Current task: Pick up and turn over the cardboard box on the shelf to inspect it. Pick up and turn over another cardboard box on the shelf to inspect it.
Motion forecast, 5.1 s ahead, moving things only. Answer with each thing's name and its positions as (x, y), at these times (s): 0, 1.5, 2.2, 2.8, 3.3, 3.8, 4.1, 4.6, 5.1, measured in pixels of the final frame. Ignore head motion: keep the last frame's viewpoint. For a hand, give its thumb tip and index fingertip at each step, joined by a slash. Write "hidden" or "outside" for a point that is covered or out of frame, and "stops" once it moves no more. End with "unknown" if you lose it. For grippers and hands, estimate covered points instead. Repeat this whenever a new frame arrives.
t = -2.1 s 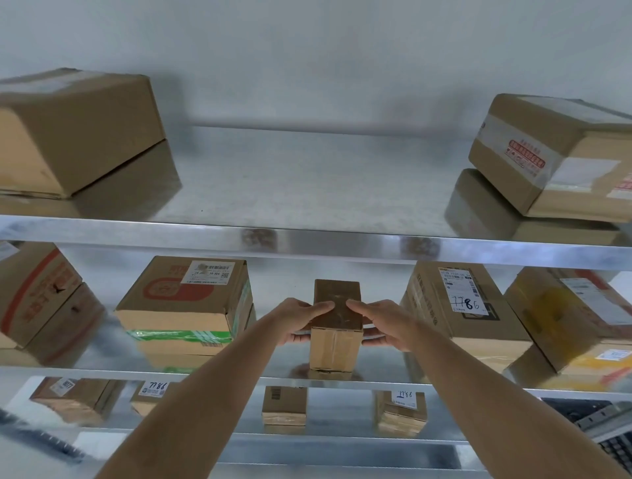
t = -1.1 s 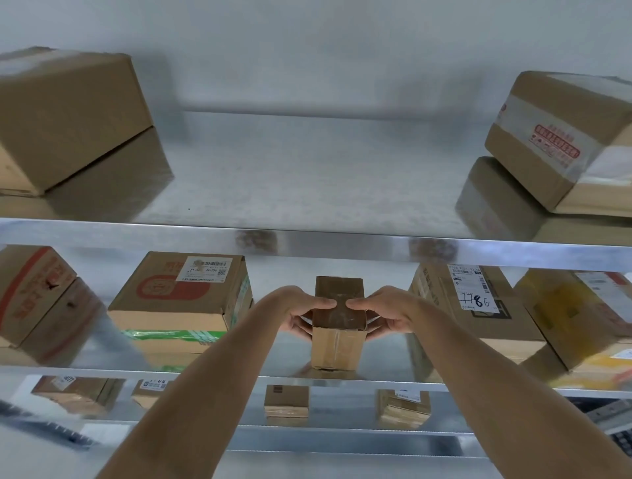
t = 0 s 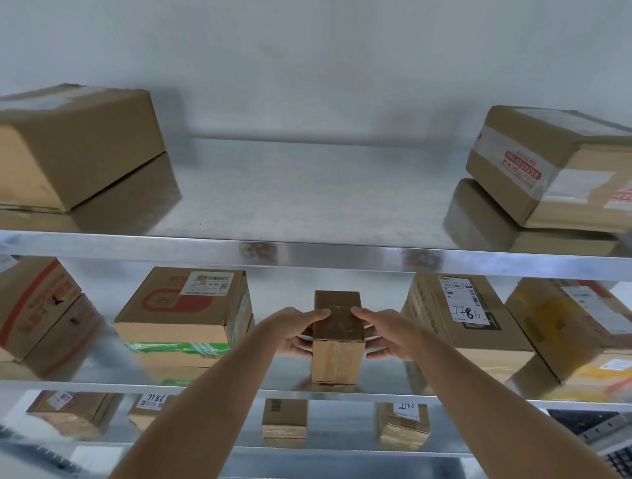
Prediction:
small narrow cardboard box labeled 8825: (338, 337) (339, 325) (338, 320) (338, 331) stops
left hand: (331, 318)/(318, 327) (307, 285)/(315, 309) (308, 316)/(316, 326) (313, 338)/(325, 342) (309, 296)/(300, 273) (279, 291)/(267, 268) (221, 282)/(213, 262) (131, 288)/(129, 279) (125, 296)/(141, 311)
right hand: (350, 312)/(355, 328) (371, 293)/(365, 315) (370, 322)/(360, 322) (372, 347)/(358, 342) (373, 298)/(378, 295) (360, 292)/(367, 279) (299, 285)/(310, 271) (219, 292)/(234, 289) (237, 298)/(223, 311)

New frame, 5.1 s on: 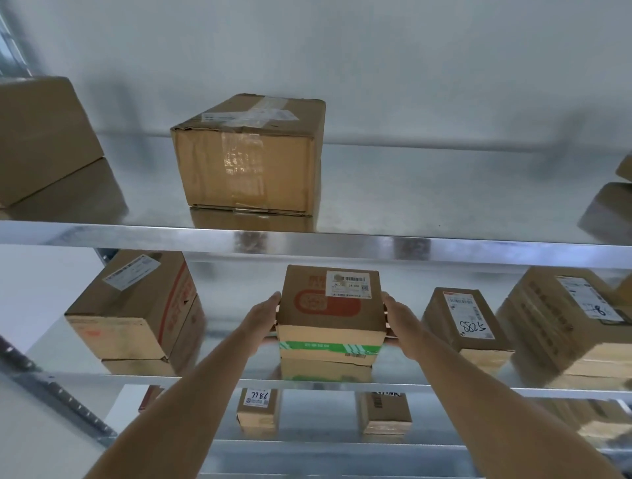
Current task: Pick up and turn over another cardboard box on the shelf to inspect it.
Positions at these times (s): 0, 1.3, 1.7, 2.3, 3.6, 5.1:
cardboard box with red logo and green tape: (331, 313) (332, 314) (349, 318) (335, 313) (336, 324) (337, 308)
left hand: (278, 294)/(294, 309) (315, 331)/(282, 316) (316, 329)/(317, 302) (299, 294)/(309, 307) (313, 322)/(312, 315) (280, 298)/(294, 305)
right hand: (385, 296)/(368, 309) (374, 305)/(388, 304) (399, 292)/(390, 300) (380, 298)/(366, 295) (375, 302)/(382, 296) (393, 309)/(382, 304)

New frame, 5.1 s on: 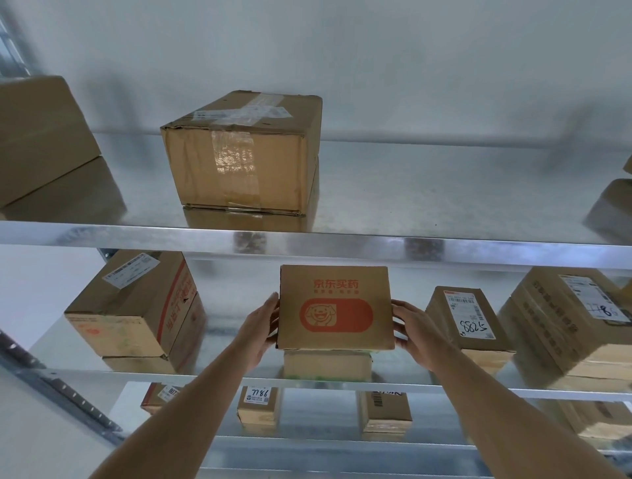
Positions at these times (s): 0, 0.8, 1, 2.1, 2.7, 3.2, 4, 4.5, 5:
cardboard box with red logo and green tape: (335, 308) (349, 312) (349, 312) (332, 317) (336, 312) (351, 328) (336, 332) stops
left hand: (277, 298)/(292, 305) (308, 310)/(301, 294) (308, 306)/(310, 296) (319, 318)/(318, 313) (298, 306)/(309, 306) (296, 294)/(310, 307) (296, 332)/(302, 311) (294, 335)/(304, 318) (293, 332)/(304, 317)
right hand: (392, 309)/(381, 304) (402, 283)/(379, 297) (395, 297)/(379, 305) (374, 299)/(369, 304) (369, 313)/(392, 301) (379, 291)/(365, 309) (379, 332)/(368, 319) stops

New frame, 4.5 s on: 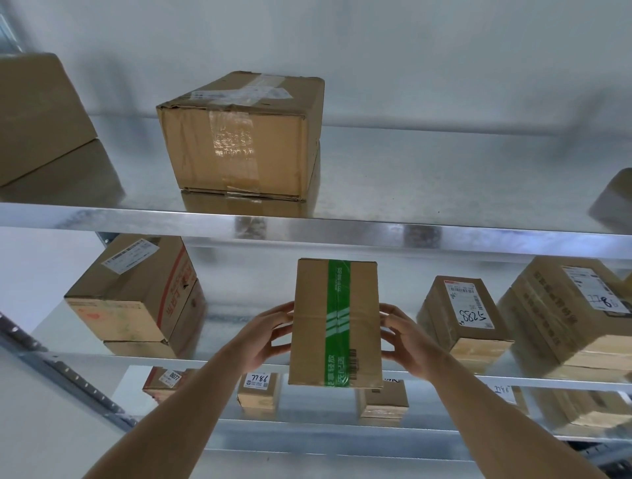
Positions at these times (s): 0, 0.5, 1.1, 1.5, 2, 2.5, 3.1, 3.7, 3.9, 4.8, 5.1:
cardboard box with red logo and green tape: (336, 323) (336, 322) (336, 313) (340, 314) (344, 300) (340, 312) (340, 315) (340, 317) (338, 309) (339, 301) (339, 301)
left hand: (293, 322)/(303, 306) (292, 319)/(304, 305) (295, 312)/(304, 309) (301, 287)/(310, 297) (302, 273)/(317, 288) (300, 278)/(312, 303) (300, 282)/(313, 308) (299, 284)/(311, 310) (295, 276)/(309, 297) (318, 266)/(311, 294) (330, 269)/(315, 285)
right hand: (375, 322)/(367, 312) (374, 321)/(368, 311) (379, 314)/(369, 301) (384, 292)/(368, 303) (387, 275)/(367, 290) (383, 279)/(366, 305) (381, 283)/(365, 307) (380, 283)/(364, 306) (380, 281)/(361, 293) (362, 270)/(365, 290) (352, 271)/(364, 283)

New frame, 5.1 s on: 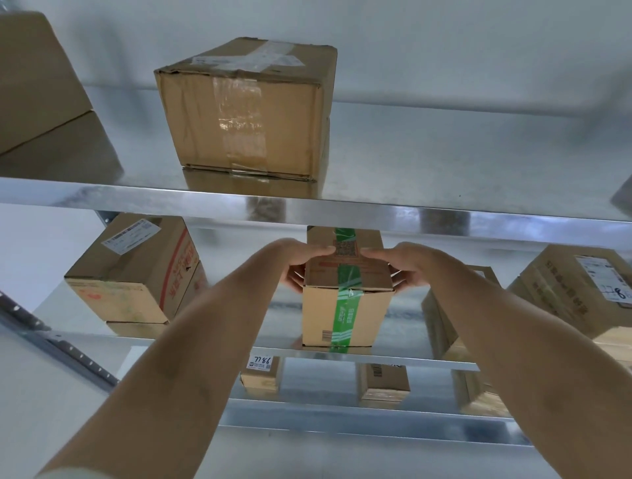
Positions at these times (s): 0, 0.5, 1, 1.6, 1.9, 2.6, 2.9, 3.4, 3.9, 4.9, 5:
cardboard box with red logo and green tape: (346, 287) (345, 290) (345, 299) (344, 304) (344, 305) (354, 300) (332, 301) (334, 304) (347, 311) stops
left hand: (338, 254)/(321, 270) (335, 263)/(317, 271) (334, 273)/(316, 281) (331, 282)/(313, 288) (331, 281)/(313, 288) (323, 279)/(313, 294) (279, 297)/(278, 301) (286, 265)/(295, 293) (316, 296)/(299, 305) stops
right hand: (360, 257)/(372, 269) (360, 262)/(369, 272) (361, 272)/(371, 283) (362, 284)/(372, 291) (362, 282)/(372, 290) (376, 251)/(381, 279) (359, 280)/(360, 283) (369, 291)/(373, 299) (380, 299)/(389, 305) (378, 298)/(387, 310) (388, 288)/(384, 310)

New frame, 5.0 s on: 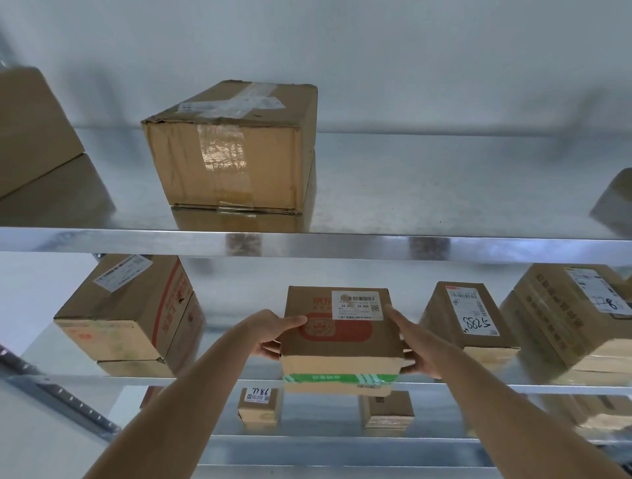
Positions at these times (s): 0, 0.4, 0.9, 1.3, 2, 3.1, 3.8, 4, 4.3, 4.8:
cardboard box with red logo and green tape: (341, 339) (341, 338) (349, 330) (347, 332) (345, 331) (333, 326) (345, 339) stops
left hand: (306, 321)/(291, 334) (301, 326)/(295, 337) (308, 332)/(316, 333) (319, 294)/(313, 330) (326, 309)/(315, 319) (295, 308)/(296, 324) (303, 302)/(307, 333) (316, 320)/(304, 335) stops
right hand: (382, 312)/(380, 334) (390, 321)/(384, 343) (382, 309)/(383, 307) (376, 312)/(379, 316) (367, 307)/(375, 319) (371, 329)/(384, 348) (387, 331)/(395, 338) (384, 328)/(393, 334) (377, 324)/(393, 334) (379, 327)/(390, 335)

